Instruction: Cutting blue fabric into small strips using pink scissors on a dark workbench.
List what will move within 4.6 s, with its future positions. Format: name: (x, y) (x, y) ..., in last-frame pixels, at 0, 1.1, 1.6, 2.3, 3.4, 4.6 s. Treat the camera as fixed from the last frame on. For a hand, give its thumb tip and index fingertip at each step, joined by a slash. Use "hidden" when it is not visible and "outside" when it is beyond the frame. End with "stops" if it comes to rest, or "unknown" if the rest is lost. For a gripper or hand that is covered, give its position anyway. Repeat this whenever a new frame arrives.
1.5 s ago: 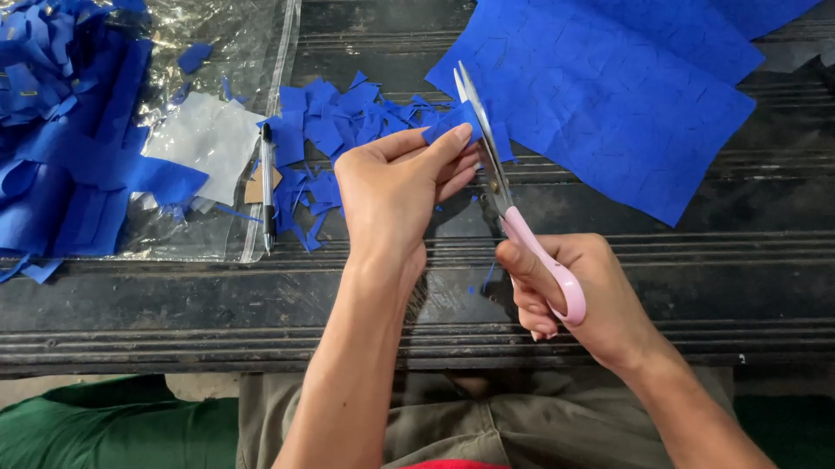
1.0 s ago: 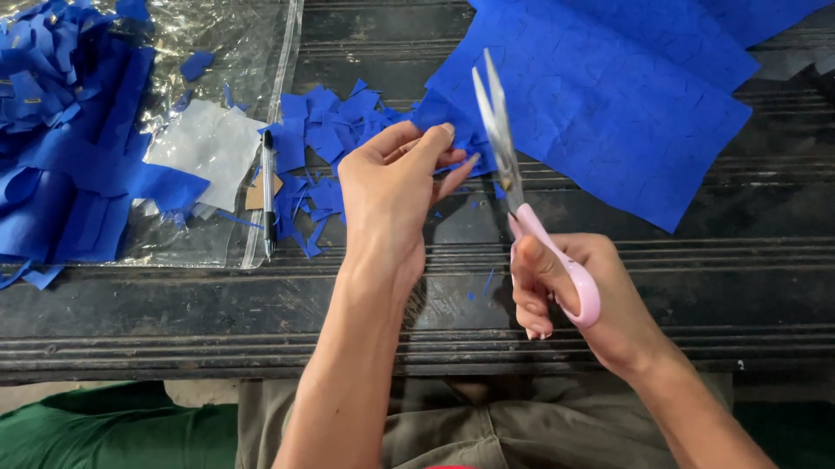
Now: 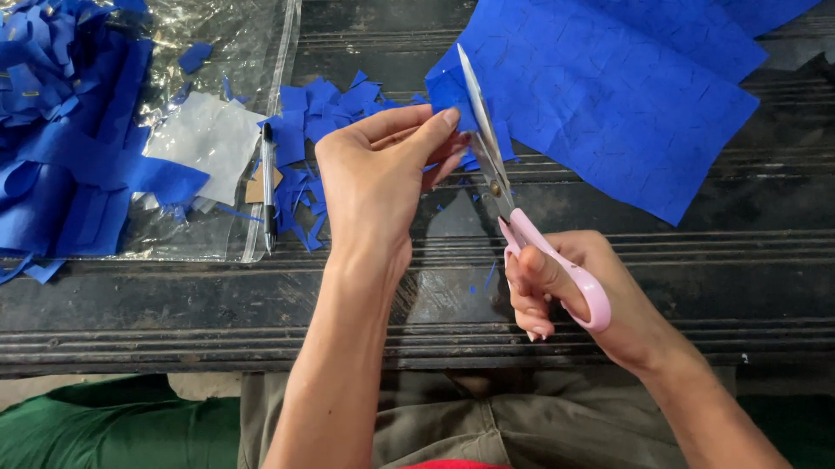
small blue fabric piece: (451, 96) (453, 103) (453, 100) (452, 102) (460, 101) (467, 108)
left hand: (457, 112)/(446, 115) (462, 116)/(454, 122) (462, 113)/(455, 119) (462, 113)/(456, 121) (462, 112)/(458, 117) (460, 106)/(465, 120)
right hand: (524, 255)/(529, 297) (513, 253)/(539, 294) (508, 250)/(543, 295) (504, 252)/(536, 299) (510, 247)/(546, 294) (523, 250)/(550, 297)

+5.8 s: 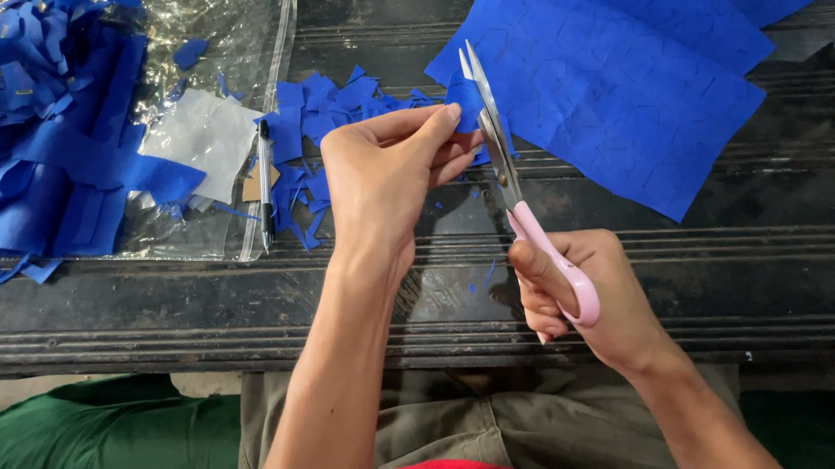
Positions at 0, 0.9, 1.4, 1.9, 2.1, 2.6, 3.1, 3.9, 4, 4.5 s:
small blue fabric piece: (465, 102) (458, 86) (456, 100) (456, 96) (458, 96) (460, 102) (450, 98) (462, 100) stops
left hand: (460, 105)/(465, 112) (446, 98)/(450, 84) (440, 105)/(450, 87) (455, 102)/(444, 86) (455, 99)/(449, 99) (458, 107)/(455, 111) (445, 105)/(446, 110) (461, 105)/(459, 111) stops
right hand: (508, 245)/(546, 291) (516, 242)/(535, 292) (506, 246)/(539, 288) (524, 245)/(539, 292) (525, 246)/(536, 294) (510, 242)/(543, 284) (501, 238)/(538, 271) (505, 241)/(529, 289) (505, 241)/(532, 289) (507, 237)/(522, 292)

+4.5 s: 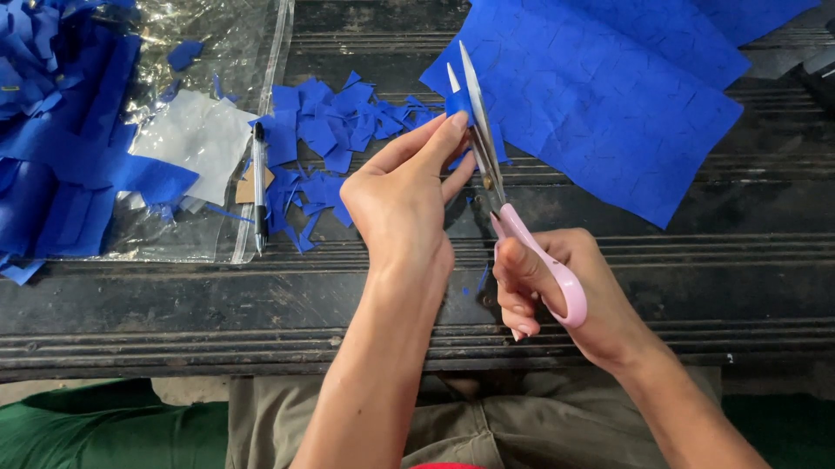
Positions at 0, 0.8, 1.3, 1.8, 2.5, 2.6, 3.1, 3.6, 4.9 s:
small blue fabric piece: (458, 108) (463, 108) (461, 109) (462, 111) (458, 108) (459, 111) (461, 112) (460, 114) (441, 99)
left hand: (460, 118)/(454, 122) (466, 118)/(458, 120) (466, 119)/(458, 122) (464, 125)/(457, 122) (450, 113)/(450, 115) (451, 116)/(451, 115) (458, 119)/(455, 119) (457, 119)/(454, 121) (421, 108)/(421, 110)
right hand: (502, 242)/(516, 297) (504, 240)/(518, 290) (502, 242)/(526, 290) (498, 239)/(531, 288) (522, 246)/(532, 291) (522, 246)/(530, 291) (520, 247)/(529, 290) (518, 246)/(530, 289) (521, 248)/(538, 285)

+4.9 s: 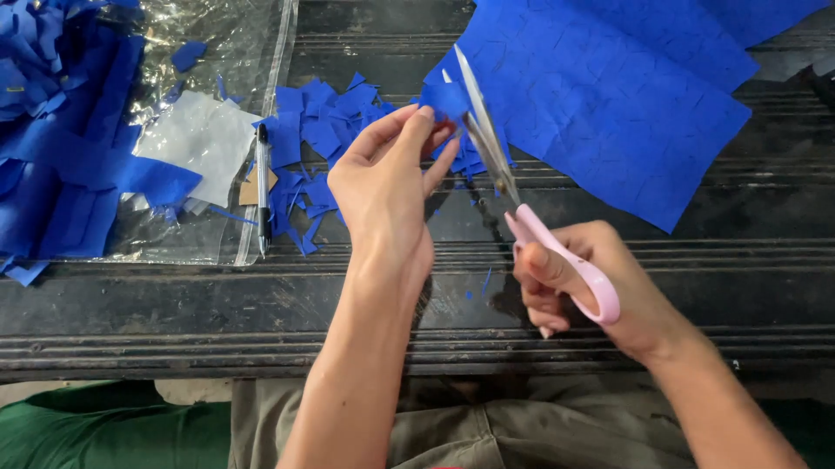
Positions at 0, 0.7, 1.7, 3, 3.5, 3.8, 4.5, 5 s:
pink-handled scissors: (510, 198) (496, 186) (493, 191) (495, 194) (491, 200) (497, 193) (514, 172) (516, 160)
small blue fabric piece: (445, 102) (447, 122) (456, 119) (450, 119) (444, 126) (441, 120) (366, 123) hidden
left hand: (425, 111)/(424, 112) (442, 127)/(430, 116) (455, 123)/(447, 133) (452, 126)/(442, 135) (445, 133)/(436, 145) (440, 130)/(434, 137) (355, 143)/(352, 114) (321, 145)/(296, 105)
right hand: (525, 251)/(541, 289) (485, 226)/(512, 279) (499, 225)/(503, 288) (497, 230)/(528, 282) (482, 238)/(536, 286) (495, 234)/(532, 277) (509, 220)/(524, 260) (502, 201)/(517, 252)

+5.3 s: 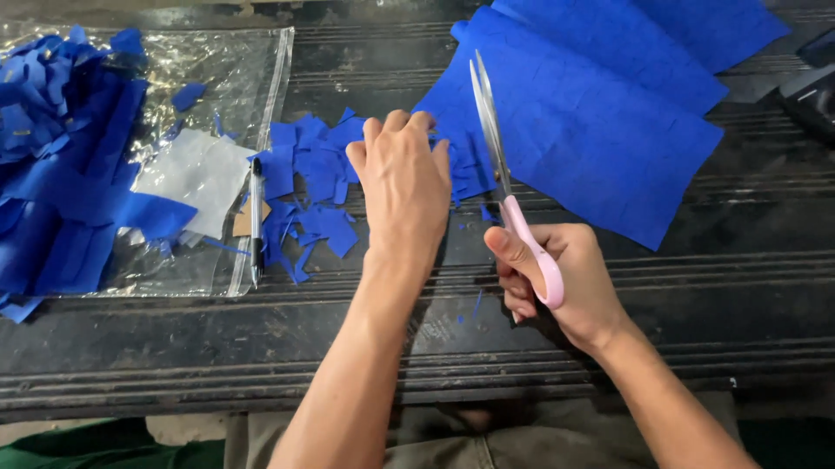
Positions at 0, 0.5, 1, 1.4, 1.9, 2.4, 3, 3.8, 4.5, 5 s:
pink-handled scissors: (505, 190) (504, 189) (495, 189) (499, 187) (492, 193) (498, 192) (478, 208) stops
small blue fabric piece: hidden hidden (446, 162) (446, 180) (424, 159) (431, 146) (424, 108) (435, 118) (432, 119) (429, 123)
left hand: (442, 148)/(431, 132) (427, 169)/(407, 138) (429, 159)/(429, 152) (455, 182)/(435, 177) (420, 166)/(411, 161) (416, 157)/(413, 146) (430, 118)/(412, 118) (447, 125)/(427, 133) (444, 124)/(424, 134) (441, 129)/(424, 137)
right hand: (488, 229)/(504, 278) (488, 229)/(506, 280) (465, 232)/(491, 275) (468, 230)/(493, 272) (468, 238)/(491, 279) (475, 234)/(497, 276) (470, 250)/(490, 302) (487, 242)/(501, 308) (483, 246)/(504, 303) (477, 254)/(508, 308)

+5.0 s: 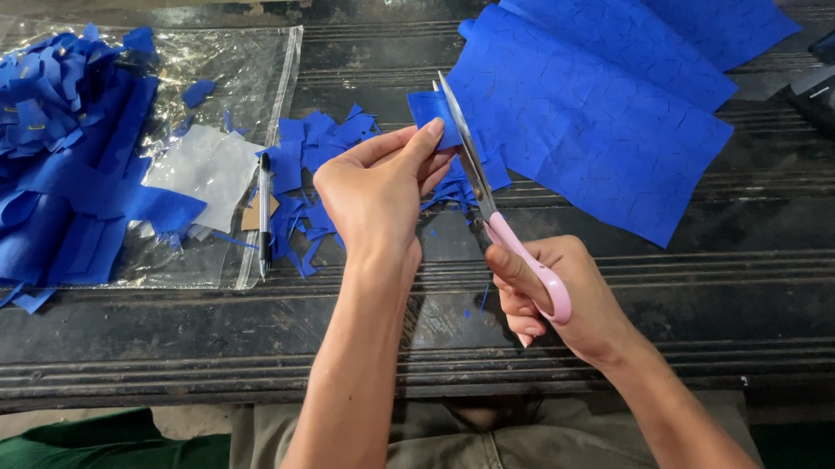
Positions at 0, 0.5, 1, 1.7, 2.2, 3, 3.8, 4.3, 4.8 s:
small blue fabric piece: (433, 117) (432, 119) (430, 119) (407, 108) (431, 120) (441, 123) (437, 124) (438, 125) (403, 113)
left hand: (445, 122)/(428, 131) (442, 122)/(426, 132) (440, 127)/(424, 135) (413, 128)/(409, 121) (434, 129)/(438, 137) (453, 124)/(442, 143) (448, 127)/(443, 141) (442, 133)/(441, 141) (416, 137)/(412, 128)
right hand: (482, 247)/(512, 302) (478, 247)/(517, 299) (479, 248)/(519, 301) (470, 258)/(503, 302) (483, 241)/(508, 298) (491, 235)/(510, 300) (484, 240)/(519, 300) (494, 231)/(520, 292) (479, 245)/(512, 299)

